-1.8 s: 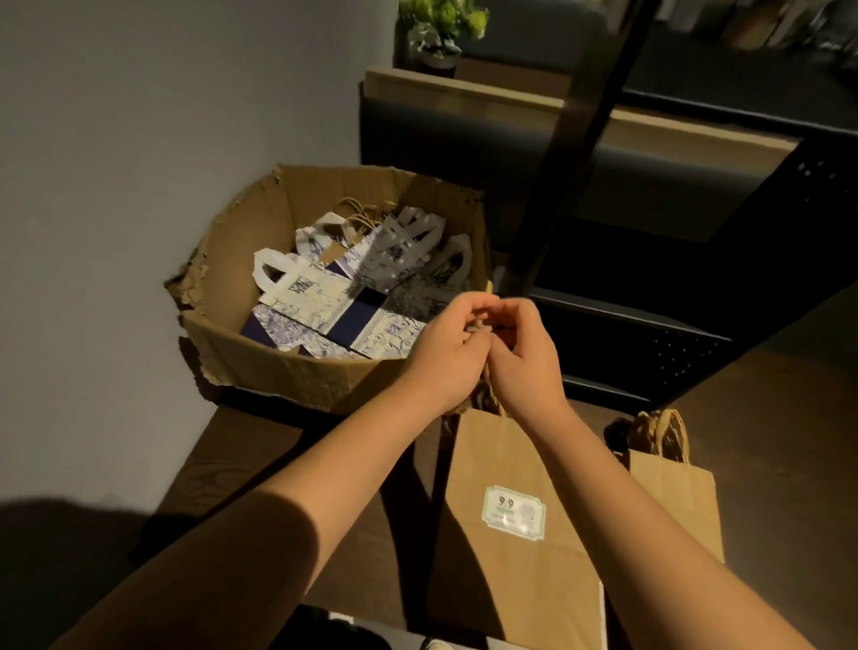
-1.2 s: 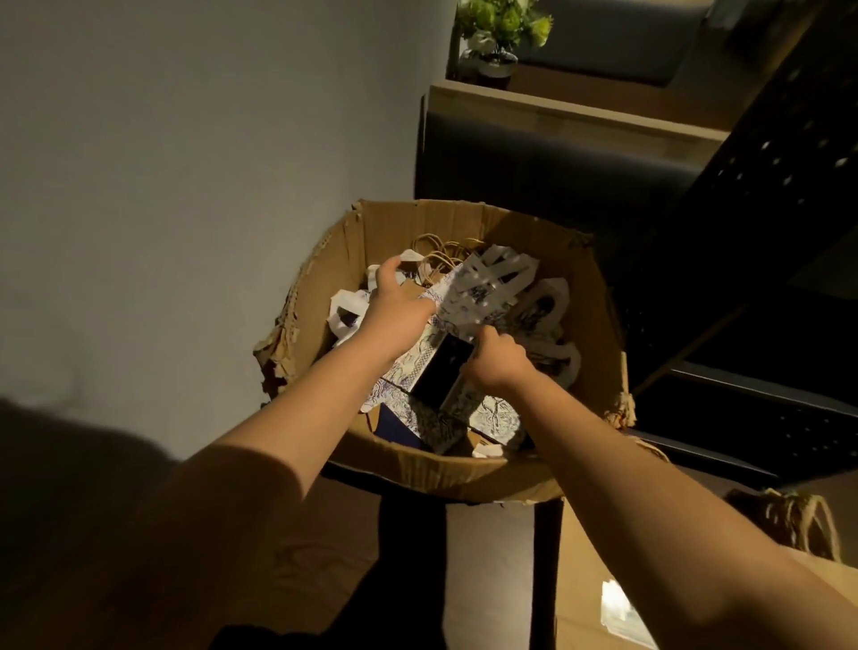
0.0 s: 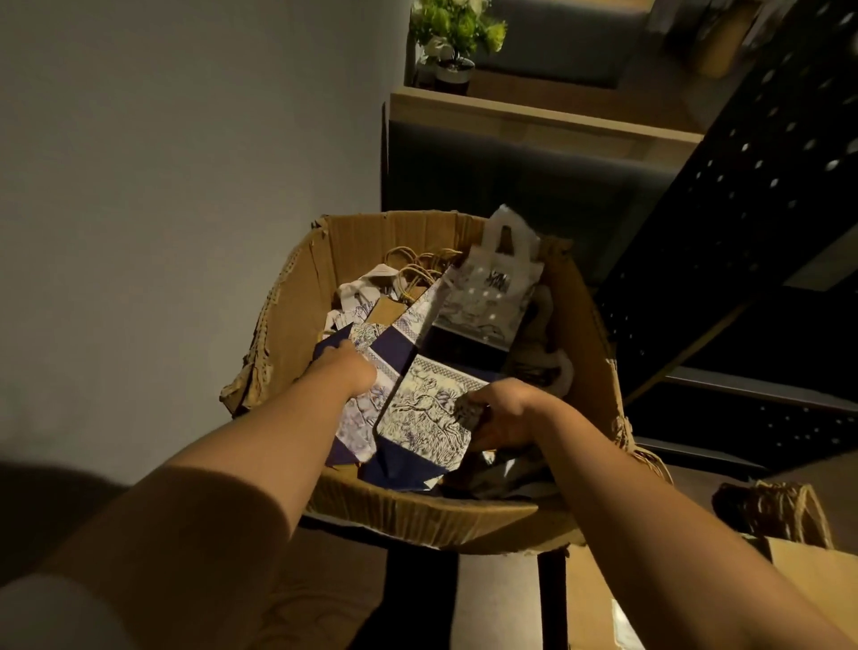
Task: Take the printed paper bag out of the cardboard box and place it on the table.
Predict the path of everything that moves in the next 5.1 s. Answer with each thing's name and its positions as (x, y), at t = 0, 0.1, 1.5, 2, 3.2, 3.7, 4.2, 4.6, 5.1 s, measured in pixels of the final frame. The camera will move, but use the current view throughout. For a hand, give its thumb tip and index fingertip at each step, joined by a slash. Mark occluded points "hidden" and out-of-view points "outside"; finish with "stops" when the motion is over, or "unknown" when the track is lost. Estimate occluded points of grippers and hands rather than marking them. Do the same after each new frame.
bunch of blue and white printed bags: (456, 359) (453, 362) (453, 359) (451, 350) (550, 277) (552, 434) (485, 558) (495, 592) (485, 593)
left hand: (364, 369)/(339, 341) (389, 357)/(356, 338) (406, 377)/(403, 348) (414, 377)/(424, 357) (467, 282)/(463, 247) (531, 493)/(431, 400) (461, 603)/(439, 552) (477, 630)/(427, 569) (488, 624)/(419, 548)
right hand: (471, 400)/(461, 413) (467, 403)/(458, 420) (467, 379)/(473, 407) (463, 369)/(468, 390) (585, 318)/(587, 276) (584, 489)/(576, 425) (509, 606)/(511, 568) (515, 630)/(522, 557) outside/(502, 551)

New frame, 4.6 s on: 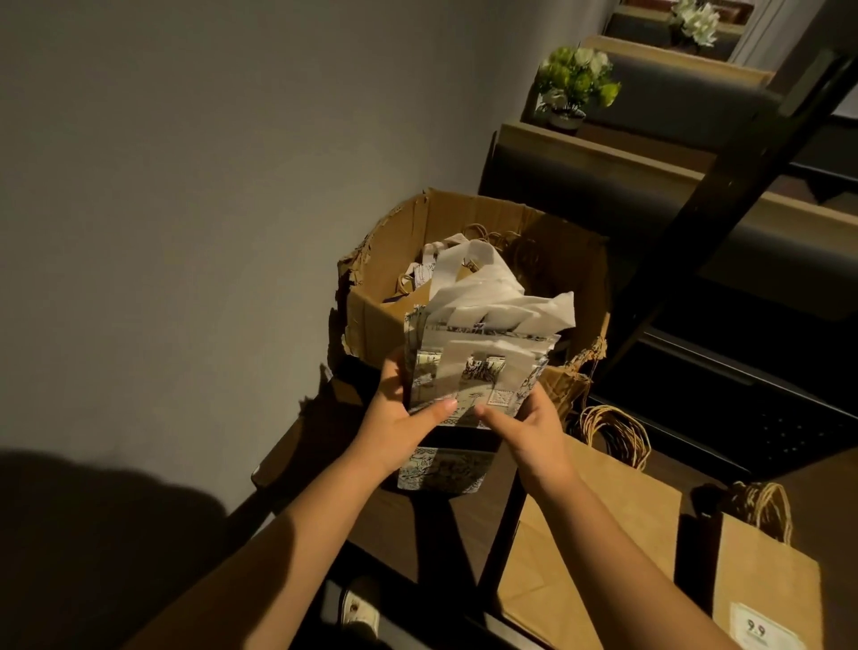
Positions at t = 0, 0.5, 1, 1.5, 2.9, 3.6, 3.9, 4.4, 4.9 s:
bunch of blue and white printed bags: (466, 402) (461, 406) (452, 408) (450, 405) (487, 376) outside outside outside outside
left hand: (448, 406)/(428, 354) (456, 409)/(427, 367) (447, 394)/(384, 310) (453, 388)/(395, 319) (466, 405)/(461, 354) (810, 561)/(762, 468) outside outside outside
right hand: (471, 409)/(488, 375) (460, 413)/(477, 368) (461, 408)/(478, 362) (450, 410)/(478, 347) (506, 398)/(514, 362) outside outside outside outside

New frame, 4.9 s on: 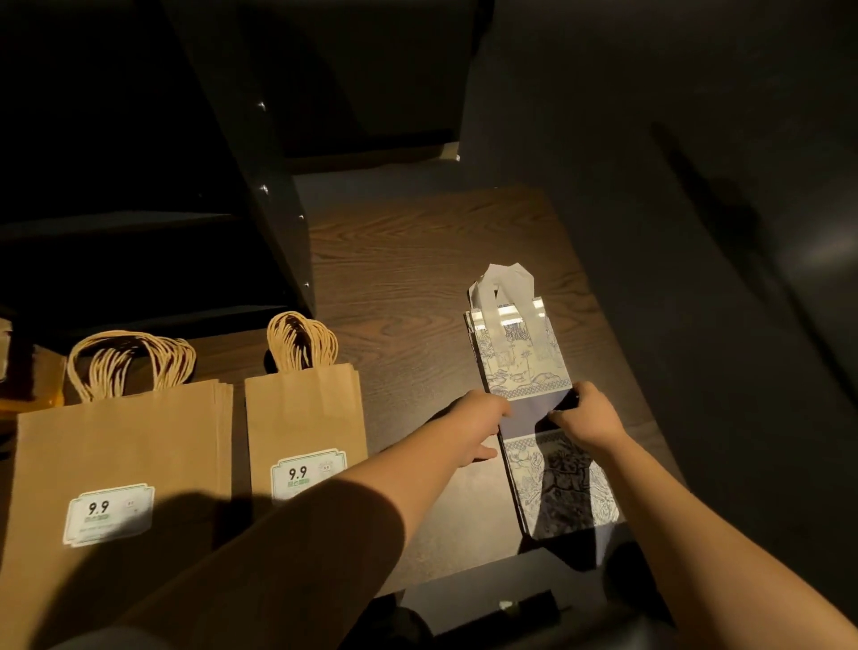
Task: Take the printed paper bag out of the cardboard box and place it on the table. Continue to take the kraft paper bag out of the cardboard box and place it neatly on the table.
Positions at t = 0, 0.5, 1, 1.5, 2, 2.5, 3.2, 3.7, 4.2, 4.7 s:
bunch of blue and white printed bags: (536, 411) (536, 412) (508, 407) stops
left hand: (509, 411)/(497, 401) (507, 423)/(492, 390) (406, 370)/(407, 324) outside outside outside outside outside outside outside
right hand: (555, 415)/(564, 404) (555, 413)/(573, 388) (441, 345)/(436, 336) outside outside outside outside outside outside outside

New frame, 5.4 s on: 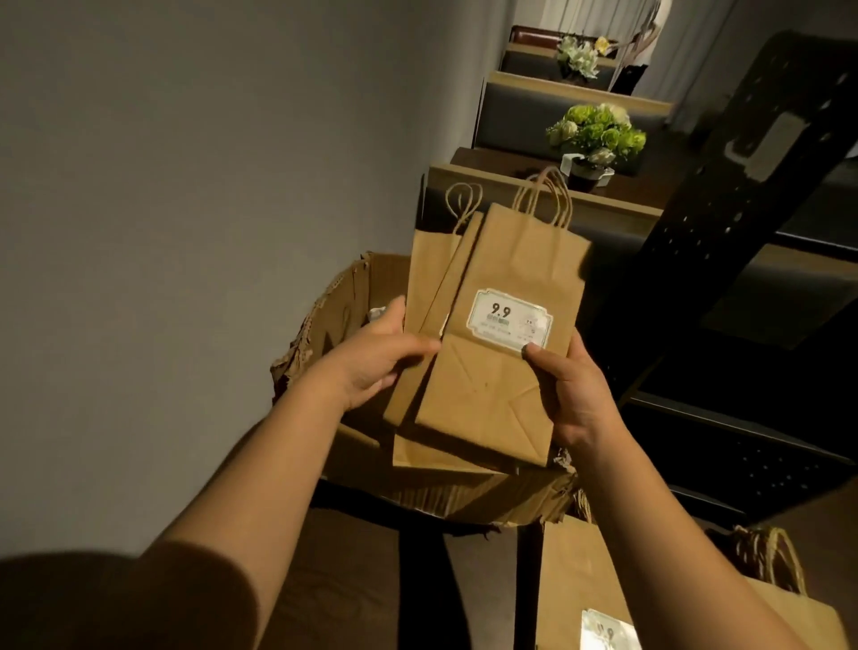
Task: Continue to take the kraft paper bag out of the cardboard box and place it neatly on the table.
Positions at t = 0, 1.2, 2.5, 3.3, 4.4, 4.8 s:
bunch of small kraft paper bags: (493, 338) (451, 536) (712, 631) outside outside (807, 617)
left hand: (453, 339)/(440, 300) (442, 556)/(411, 499) (727, 615)/(690, 554) outside (827, 630)/(759, 564) (740, 503)/(746, 481)
right hand: (522, 347)/(534, 316) (472, 564)/(470, 527) outside/(797, 622) outside outside (751, 498)/(738, 490)

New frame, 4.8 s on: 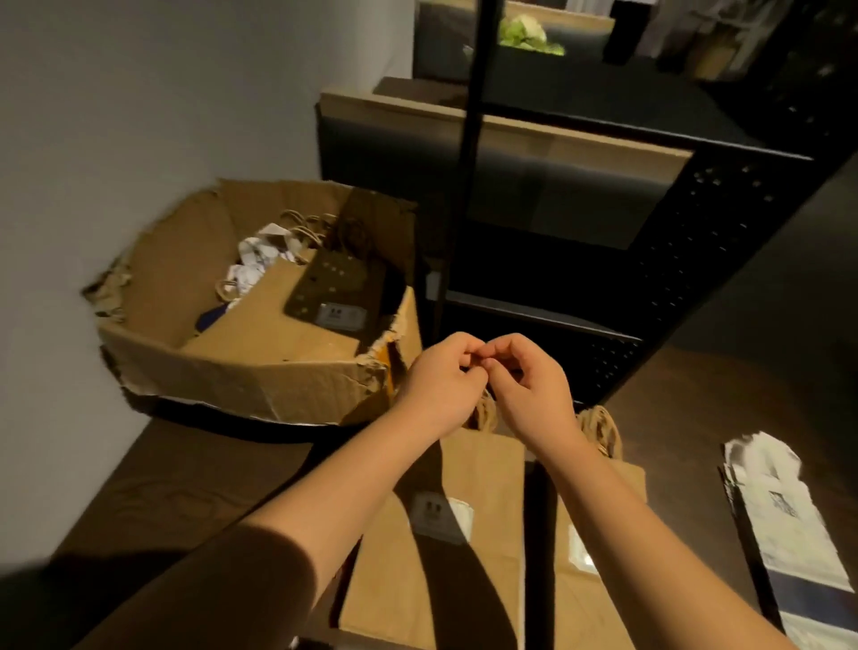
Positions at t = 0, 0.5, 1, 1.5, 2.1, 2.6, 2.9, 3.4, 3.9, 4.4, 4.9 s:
bunch of small kraft paper bags: (319, 311) (319, 311) (297, 312) (279, 311) (268, 308) (262, 298) (255, 283) (244, 228) (238, 264) (229, 405) (234, 451)
left hand: (482, 364)/(493, 346) (280, 284)/(287, 278) (247, 291)/(242, 291) (246, 303)/(234, 307) (252, 297)/(253, 282) (208, 277)/(222, 271) (205, 265)/(214, 253) (227, 217)/(219, 194) (225, 245)/(208, 219) (227, 377)/(200, 342) (229, 445)/(207, 403)
right hand: (486, 358)/(475, 352) (310, 271)/(313, 262) (331, 314)/(344, 324) (323, 308)/(326, 313) (310, 317)/(319, 321) (317, 312)/(331, 315) (318, 289)/(320, 287) (292, 249)/(282, 235) (275, 237)/(284, 220) (269, 397)/(263, 363) (271, 448)/(265, 426)

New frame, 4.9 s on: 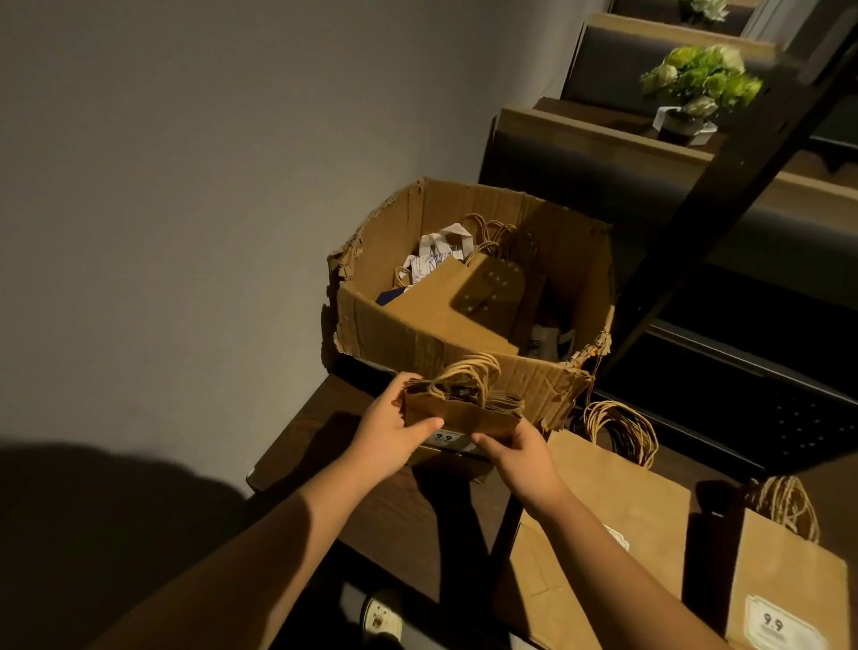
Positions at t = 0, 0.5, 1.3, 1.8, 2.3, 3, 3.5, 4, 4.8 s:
bunch of small kraft paper bags: (459, 429) (455, 420) (773, 586) outside outside outside outside outside hidden
left hand: (443, 421)/(433, 379) (431, 405)/(430, 394) (715, 497)/(713, 473) (785, 622)/(755, 584) (761, 617)/(741, 578) (794, 574)/(733, 510) (773, 422)/(763, 373) (544, 274)/(551, 251) (407, 290)/(405, 292)
right hand: (474, 434)/(473, 413) (473, 425)/(469, 406) (776, 548)/(773, 527) (854, 636)/outside (823, 627)/(845, 623) (844, 599)/outside (781, 423)/(771, 400) (545, 279)/(542, 264) (498, 323)/(502, 333)

